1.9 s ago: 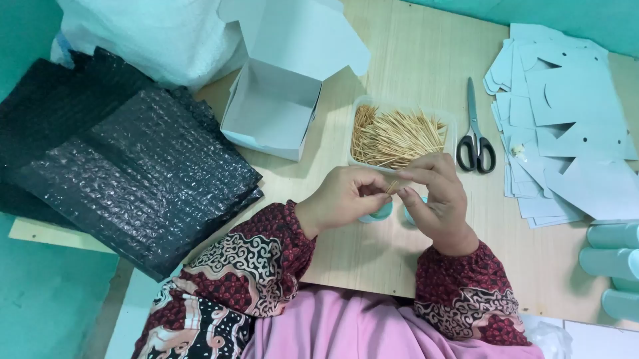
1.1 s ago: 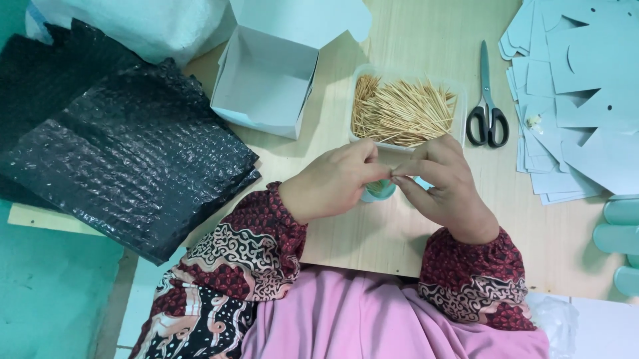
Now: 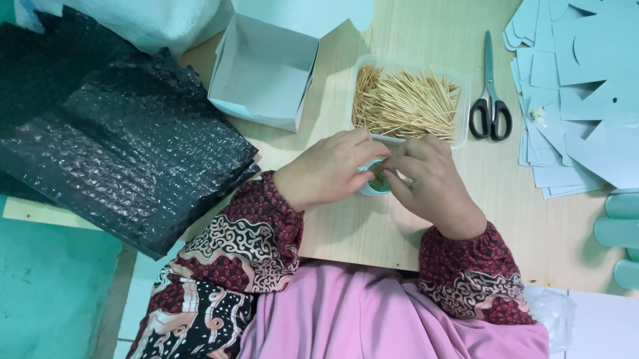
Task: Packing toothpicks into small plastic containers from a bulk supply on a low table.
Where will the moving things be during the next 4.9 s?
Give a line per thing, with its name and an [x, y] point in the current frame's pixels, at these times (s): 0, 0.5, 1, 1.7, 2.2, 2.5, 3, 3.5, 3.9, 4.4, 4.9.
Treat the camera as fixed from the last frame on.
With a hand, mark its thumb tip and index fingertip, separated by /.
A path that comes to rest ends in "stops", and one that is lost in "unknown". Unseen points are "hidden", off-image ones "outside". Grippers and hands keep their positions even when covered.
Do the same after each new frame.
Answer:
left hand: [371, 175]/[386, 154] [370, 190]/[397, 153] [400, 155]/[417, 133] [412, 123]/[408, 115] [411, 122]/[410, 108] [423, 110]/[423, 99] [436, 104]/[442, 93] [433, 101]/[436, 94] [433, 100]/[436, 96] [433, 98]/[436, 92] [444, 115]/[449, 112]
right hand: [385, 172]/[388, 169] [392, 170]/[390, 169] [457, 125]/[454, 118] [434, 107]/[438, 106] [435, 104]/[437, 100] [447, 94]/[446, 88] [435, 89]/[436, 90] [416, 125]/[467, 32] [416, 122]/[449, 44] [414, 121]/[441, 54] [448, 98]/[449, 88]

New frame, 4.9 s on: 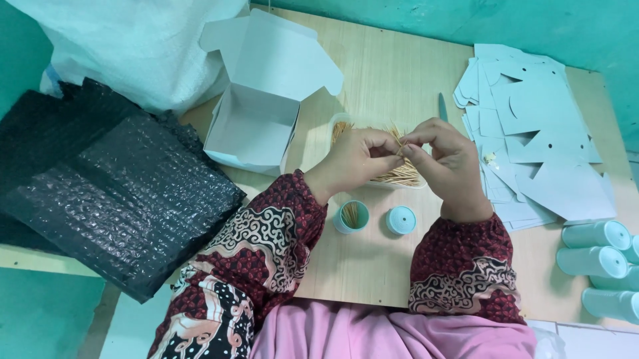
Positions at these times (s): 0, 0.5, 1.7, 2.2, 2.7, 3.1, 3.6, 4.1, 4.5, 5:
small bunch of toothpicks: [399, 147] [380, 202] [348, 213] hidden hidden hidden hidden hidden hidden hidden
small bunch of toothpicks: hidden hidden hidden hidden hidden hidden [393, 140] [392, 138] [393, 139] [410, 137]
left hand: [401, 160]/[405, 157] [366, 211]/[381, 201] [325, 203]/[341, 207] [346, 185]/[364, 187] [379, 161]/[382, 156] [381, 165]/[377, 157] [380, 137]/[387, 130] [388, 139]/[394, 130] [389, 136]/[395, 130] [383, 137]/[392, 126]
right hand: [402, 146]/[402, 139] [386, 199]/[387, 195] [354, 209]/[351, 205] [400, 179]/[397, 173] [410, 144]/[417, 146] [404, 144]/[411, 148] [396, 143]/[396, 145] [388, 146]/[389, 153] [390, 146]/[391, 154] [408, 137]/[407, 145]

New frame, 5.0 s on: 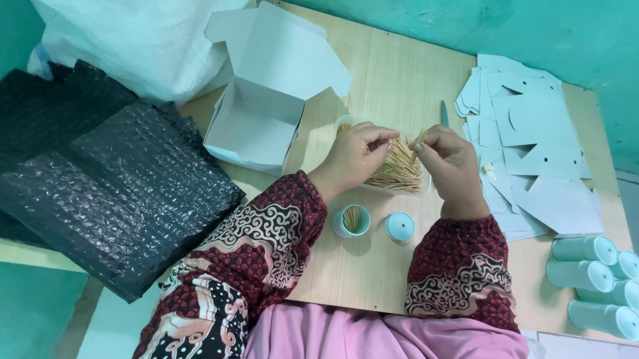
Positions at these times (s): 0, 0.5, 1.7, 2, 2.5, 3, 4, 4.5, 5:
small bunch of toothpicks: [416, 146] [399, 148] [385, 195] [381, 205] [367, 216] [356, 220] hidden hidden hidden
left hand: [388, 144]/[399, 133] [397, 148]/[403, 141] [381, 202]/[385, 196] [380, 212]/[387, 205] [354, 213]/[369, 212] [344, 216]/[352, 217] [360, 175]/[364, 175] [374, 157]/[372, 157] [376, 158]/[370, 160]
right hand: [414, 146]/[413, 154] [391, 154]/[393, 166] [386, 210]/[392, 179] [383, 206]/[386, 197] [374, 210]/[376, 207] [362, 217]/[363, 214] [418, 162]/[416, 156] [410, 150]/[415, 150] [405, 151]/[411, 153]

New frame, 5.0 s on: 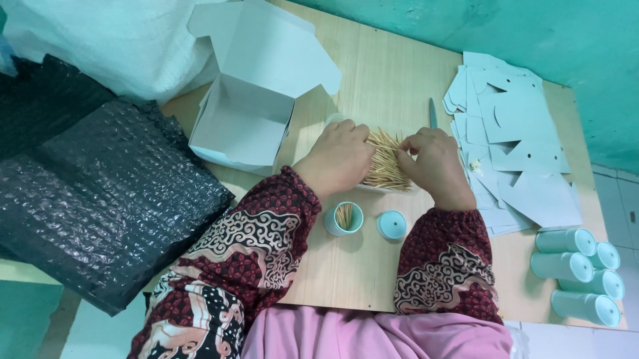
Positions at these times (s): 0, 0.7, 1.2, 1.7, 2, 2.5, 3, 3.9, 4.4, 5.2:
small bunch of toothpicks: hidden [376, 146] [382, 142] [382, 143] [380, 147] [383, 157] [373, 198] [361, 206] [349, 221] hidden
left hand: [367, 159]/[361, 161] [370, 154]/[377, 138] [380, 143]/[386, 138] [384, 134]/[389, 130] [386, 142]/[390, 139] [390, 154]/[391, 149] [372, 205]/[377, 201] [346, 210]/[358, 212] [328, 215]/[334, 221] [354, 176]/[359, 177]
right hand: [396, 151]/[403, 152] [383, 153]/[381, 153] [379, 153]/[379, 154] [381, 156]/[383, 146] [372, 180]/[394, 120] [371, 185]/[386, 128] [372, 225]/[384, 181] [364, 208]/[367, 205] [355, 217]/[357, 216] [382, 186]/[379, 180]

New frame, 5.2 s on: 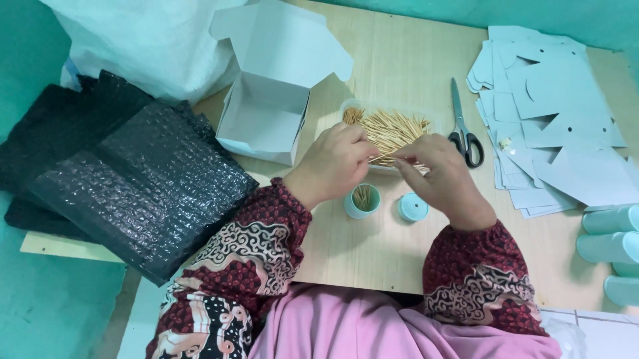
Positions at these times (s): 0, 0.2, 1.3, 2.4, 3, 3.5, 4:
small bunch of toothpicks: hidden hidden [396, 128] [403, 113] [402, 116] [400, 117] [392, 117]
left hand: [366, 155]/[371, 156] [379, 134]/[381, 132] [380, 130]/[380, 128] [402, 127]/[405, 120] [402, 129]/[402, 126] [403, 127]/[403, 120] [398, 117]/[397, 116]
right hand: [395, 163]/[391, 156] [413, 134]/[409, 130] [403, 133]/[400, 129] [403, 111]/[403, 114] [409, 107]/[406, 102] [405, 107]/[405, 107] [378, 158]/[401, 80]

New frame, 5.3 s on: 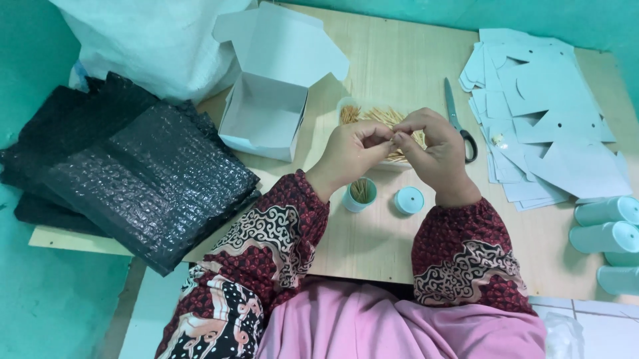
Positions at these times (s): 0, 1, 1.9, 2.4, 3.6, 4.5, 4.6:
small bunch of toothpicks: [392, 137] [362, 187] [358, 187] hidden hidden hidden hidden
small bunch of toothpicks: hidden hidden hidden hidden [395, 120] [392, 105] [392, 109]
left hand: [399, 145]/[399, 139] [343, 186]/[357, 187] [343, 178]/[351, 184] [368, 126]/[378, 123] [370, 120]/[371, 122] [387, 113]/[390, 100] [391, 113]/[393, 103]
right hand: [394, 135]/[395, 128] [366, 183]/[368, 180] [364, 185]/[365, 180] [404, 131]/[402, 127] [399, 121]/[397, 122] [402, 116]/[397, 115] [399, 117]/[394, 116]

